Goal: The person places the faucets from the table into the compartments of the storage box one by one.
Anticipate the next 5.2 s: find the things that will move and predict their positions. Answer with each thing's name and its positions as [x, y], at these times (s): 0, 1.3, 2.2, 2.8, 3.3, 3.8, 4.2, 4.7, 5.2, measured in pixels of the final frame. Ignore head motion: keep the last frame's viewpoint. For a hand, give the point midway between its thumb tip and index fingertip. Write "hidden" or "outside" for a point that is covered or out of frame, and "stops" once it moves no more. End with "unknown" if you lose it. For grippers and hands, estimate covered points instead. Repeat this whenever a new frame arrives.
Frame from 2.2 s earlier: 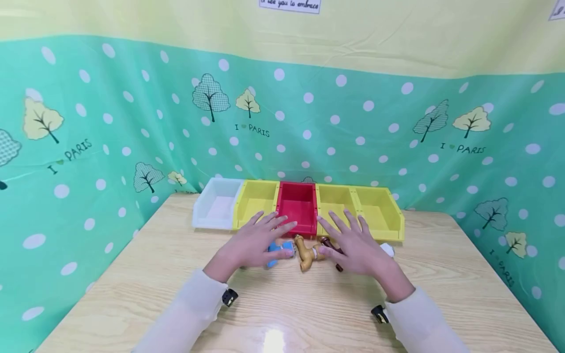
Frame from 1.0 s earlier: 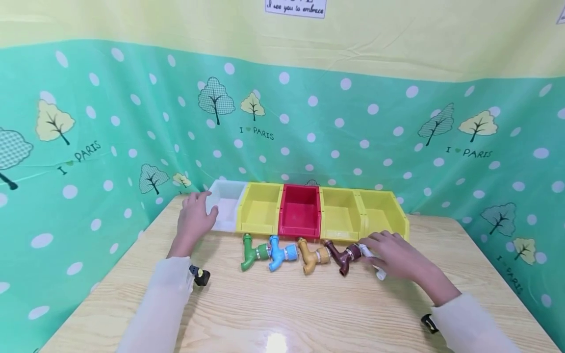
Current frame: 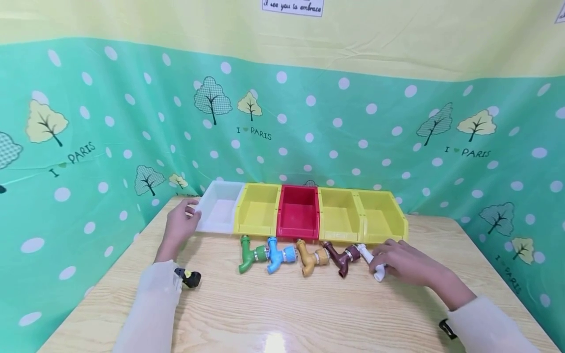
white faucet: [373, 262] [383, 230] [373, 212] [370, 217] [370, 220] [372, 222] stops
right hand: [376, 275] [385, 242] [373, 223] [371, 226] [369, 231] [374, 227] [377, 232] [365, 244] [346, 255]

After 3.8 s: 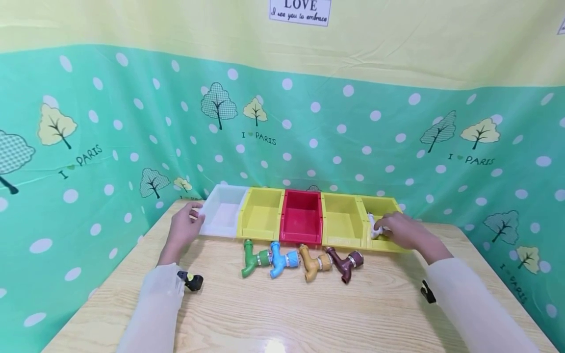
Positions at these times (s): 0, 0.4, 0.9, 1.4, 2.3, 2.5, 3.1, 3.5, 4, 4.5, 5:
dark brown faucet: [344, 264] [344, 264] [344, 264] [344, 264] [342, 266] [341, 266] [342, 267] [346, 268] [347, 262] [348, 248] [340, 232]
right hand: [377, 233] [380, 237] [368, 250] [349, 260] [340, 277] [340, 279] [342, 284] [348, 288] [349, 283] [350, 267] [339, 251]

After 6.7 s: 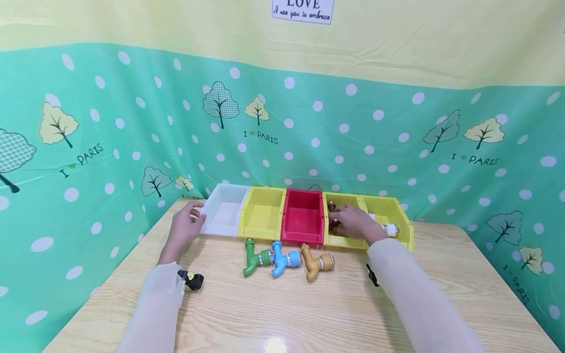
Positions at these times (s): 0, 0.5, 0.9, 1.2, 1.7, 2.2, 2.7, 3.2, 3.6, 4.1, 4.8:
right hand: [331, 229] [331, 233] [330, 233] [333, 232] [335, 234] [336, 255] [325, 264] [314, 273] [310, 276] [308, 276] [316, 280]

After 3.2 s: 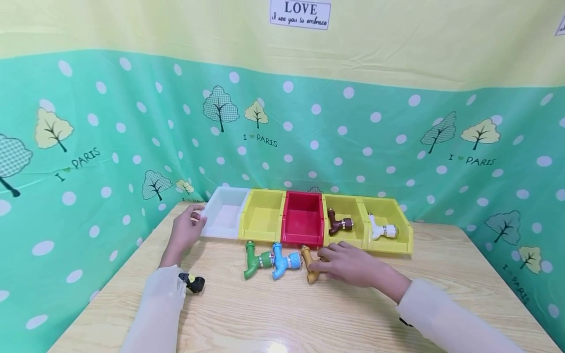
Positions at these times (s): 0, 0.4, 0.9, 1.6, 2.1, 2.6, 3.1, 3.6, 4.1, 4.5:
tan orange faucet: [311, 265] [311, 265] [309, 266] [317, 267] [316, 257] [307, 237] [299, 222] stops
right hand: [315, 275] [310, 277] [309, 278] [316, 281] [317, 270] [305, 254] [298, 236] [292, 230] stops

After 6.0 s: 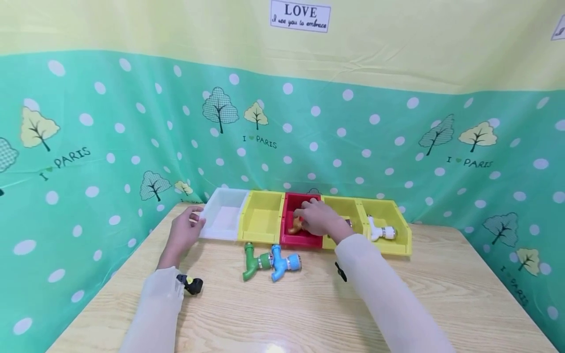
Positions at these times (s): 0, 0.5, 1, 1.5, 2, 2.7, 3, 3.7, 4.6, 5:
left hand: [197, 214] [197, 214] [196, 214] [197, 214] [197, 214] [197, 214] [197, 214] [202, 212] [245, 240] [253, 260]
right hand: [295, 224] [315, 223] [340, 221] [376, 217] [406, 217] [412, 229] [410, 232] stops

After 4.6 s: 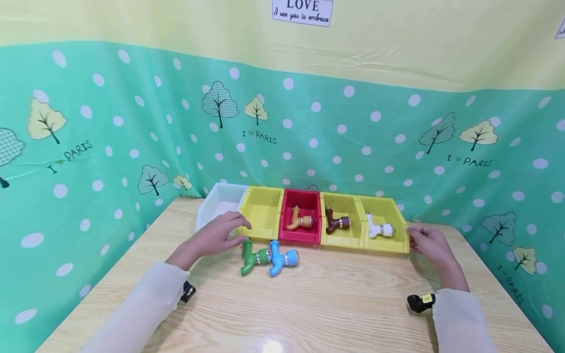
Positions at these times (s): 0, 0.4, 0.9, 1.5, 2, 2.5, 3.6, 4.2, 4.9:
green faucet: [252, 258] [252, 258] [253, 259] [255, 260] [255, 251] [255, 231] [261, 212] [265, 212] [266, 216]
left hand: [244, 236] [251, 256] [252, 273] [250, 277] [249, 267] [250, 244] [257, 221] [260, 221] [261, 227]

